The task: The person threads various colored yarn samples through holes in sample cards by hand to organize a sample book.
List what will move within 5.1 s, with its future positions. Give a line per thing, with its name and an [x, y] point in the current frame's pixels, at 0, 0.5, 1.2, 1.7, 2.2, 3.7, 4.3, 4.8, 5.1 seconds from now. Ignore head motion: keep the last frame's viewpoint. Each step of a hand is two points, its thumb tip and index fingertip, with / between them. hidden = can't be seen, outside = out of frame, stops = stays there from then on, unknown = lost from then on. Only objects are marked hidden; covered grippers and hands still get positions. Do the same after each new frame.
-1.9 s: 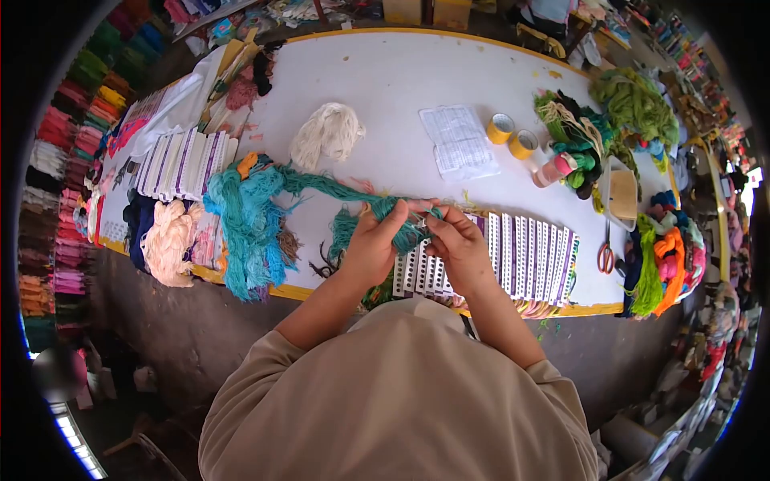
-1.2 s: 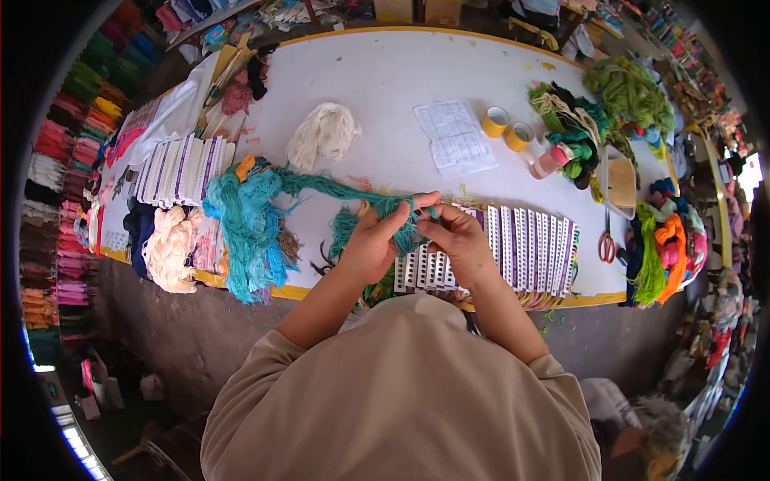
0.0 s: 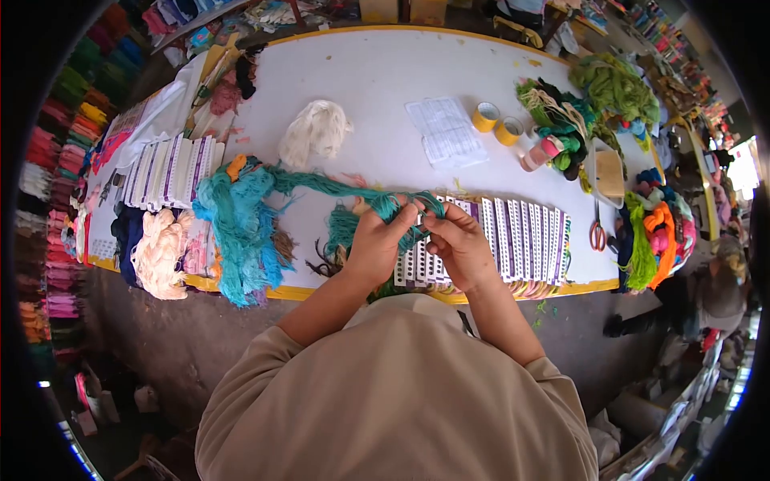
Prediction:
teal yarn skein: [385, 208] [373, 205] [352, 178] [354, 175] [354, 189] [321, 174] [371, 193] [375, 187] [375, 184]
left hand: [412, 207]/[419, 213] [341, 168]/[348, 179] [200, 178]/[206, 174] [192, 205]/[200, 202] [349, 216]/[346, 222] [160, 247]/[164, 250] [441, 192]/[437, 198] [436, 192]/[434, 196] [434, 181]/[433, 187]
right hand: [430, 219]/[428, 212] [515, 209]/[508, 210] [626, 228]/[626, 227] [626, 222]/[626, 219] [583, 221]/[580, 225] [654, 228]/[658, 230] [449, 192]/[448, 191] stops

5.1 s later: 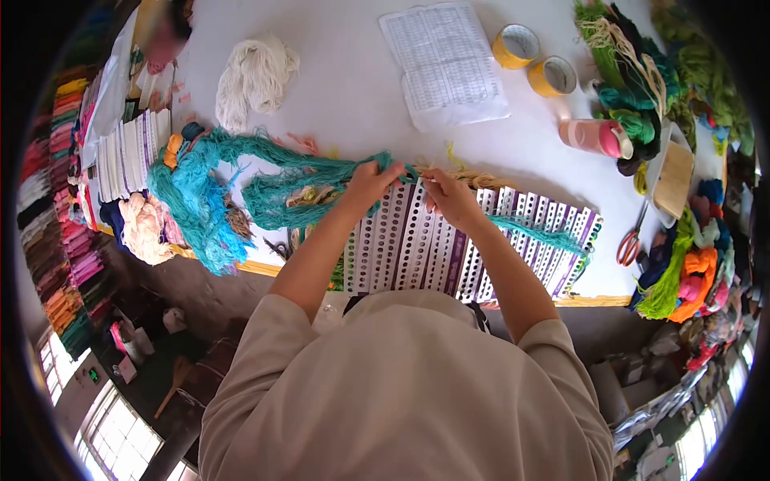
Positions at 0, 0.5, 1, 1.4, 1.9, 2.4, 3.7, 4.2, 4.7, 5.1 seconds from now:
teal yarn skein: [307, 184] [317, 191] [280, 186] [272, 193] [244, 326] [236, 368] [244, 374] [257, 384] [253, 386] [246, 368]
left hand: [400, 170]/[401, 175] [416, 205]/[416, 206] [233, 158]/[239, 171] [266, 200]/[281, 207] [252, 360]/[319, 323] [267, 394]/[287, 379] [255, 383]/[280, 371] [244, 392]/[282, 384] [236, 382]/[262, 387] [264, 380]/[278, 376]
right hand: [427, 183]/[426, 180] [423, 195]/[421, 183] [428, 179]/[427, 184] [410, 193]/[419, 170] [310, 333]/[307, 327] [293, 389]/[292, 383] [297, 400]/[295, 394] [288, 392]/[282, 384] [299, 402]/[298, 395] [290, 388]/[288, 383]

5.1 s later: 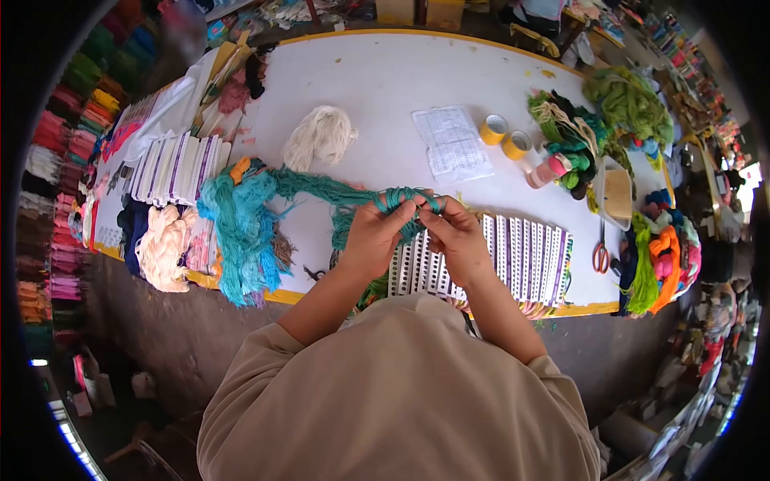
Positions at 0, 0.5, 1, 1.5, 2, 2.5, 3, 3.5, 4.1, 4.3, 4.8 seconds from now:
teal yarn skein: [392, 202] [380, 200] [376, 200] [381, 224] [381, 206] [365, 205] [327, 217] [335, 230] [428, 236] [433, 243] [358, 204]
left hand: [408, 205]/[419, 202] [280, 163]/[287, 170] [206, 159]/[211, 163] [321, 216]/[319, 228] [406, 215]/[392, 216] [237, 205]/[236, 206] [298, 178]/[294, 179] [304, 214]/[308, 222] [452, 245]/[442, 260] [396, 241]/[401, 234] [355, 240]/[363, 228]
right hand: [425, 213]/[424, 211] [553, 208]/[546, 215] [638, 234]/[633, 238] [581, 237]/[577, 240] [606, 228]/[603, 231] [631, 239]/[626, 244] [669, 263]/[666, 268] [572, 247]/[569, 244] [501, 234]/[495, 236] [553, 218]/[545, 221] [553, 211]/[551, 213]

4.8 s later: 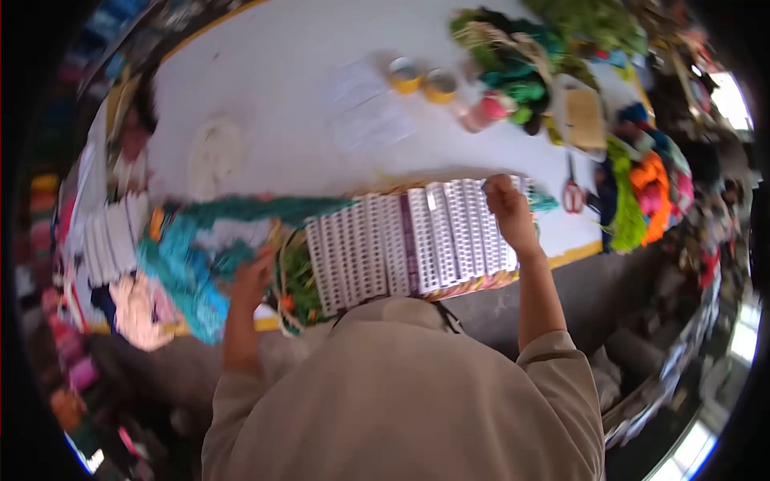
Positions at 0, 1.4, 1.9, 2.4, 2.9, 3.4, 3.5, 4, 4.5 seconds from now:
teal yarn skein: [241, 259] [294, 209] [296, 213] [278, 216] [249, 227] [279, 285] [280, 290] [280, 351] [245, 360]
left hand: [269, 272]/[272, 257] [358, 185]/[360, 195] [375, 212]/[376, 215] [252, 197]/[262, 209] [213, 211]/[213, 220] [265, 287]/[291, 256] [267, 303]/[292, 274] [300, 359]/[307, 328] [259, 361]/[281, 344]
right hand: [490, 189]/[488, 190] [379, 192]/[382, 197] [380, 201]/[379, 198] [376, 195]/[379, 200] [374, 193]/[377, 198] [303, 307]/[287, 312] [303, 316]/[297, 318] [305, 371]/[294, 362] [329, 331]/[327, 326]

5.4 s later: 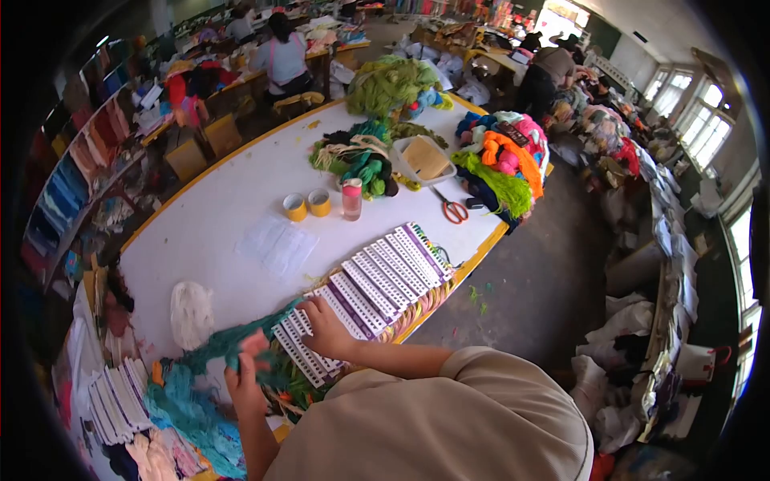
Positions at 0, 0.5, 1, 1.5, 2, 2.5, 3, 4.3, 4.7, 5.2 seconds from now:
teal yarn skein: [238, 358] [232, 340] [245, 339] [249, 337] [251, 335] [255, 336] [254, 336] [255, 339] [257, 343] [267, 336]
left hand: [242, 352]/[256, 338] [221, 327]/[240, 314] [244, 326]/[260, 318] [246, 325]/[265, 314] [256, 324]/[267, 316] [251, 325]/[269, 311] [260, 326]/[270, 325] [262, 329]/[269, 328] [261, 336]/[267, 335] [237, 320]/[251, 327]
right hand: [306, 330]/[300, 306] [267, 341]/[264, 333] [263, 332]/[261, 327] [266, 328]/[264, 325] [268, 320]/[266, 316] [273, 329]/[272, 327] [277, 326]/[273, 320] [279, 320]/[277, 320] [278, 335]/[274, 323] [292, 327]/[295, 332]

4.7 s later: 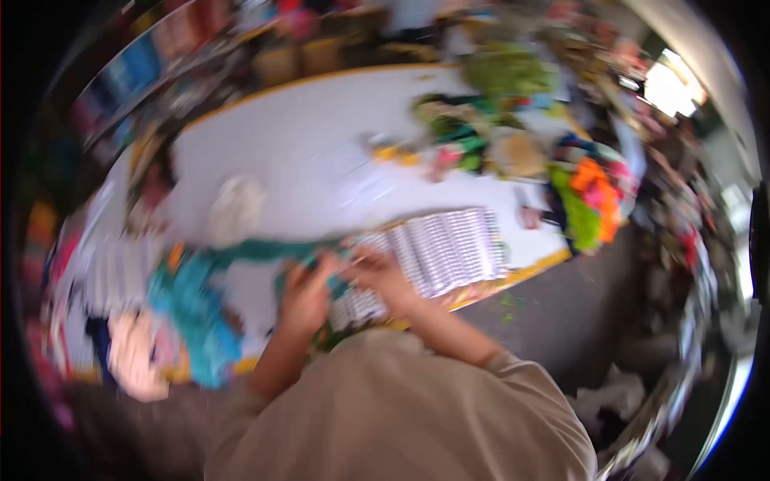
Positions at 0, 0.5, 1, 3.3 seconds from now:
teal yarn skein: [315, 267] [332, 264] [346, 225] [358, 271]
left hand: [324, 261]/[331, 263] [304, 235]/[316, 248] [167, 239]/[173, 235] [413, 273]/[406, 272]
right hand: [345, 267]/[341, 252] [367, 265]/[365, 272] [532, 178]/[531, 181] [441, 269]/[430, 259]

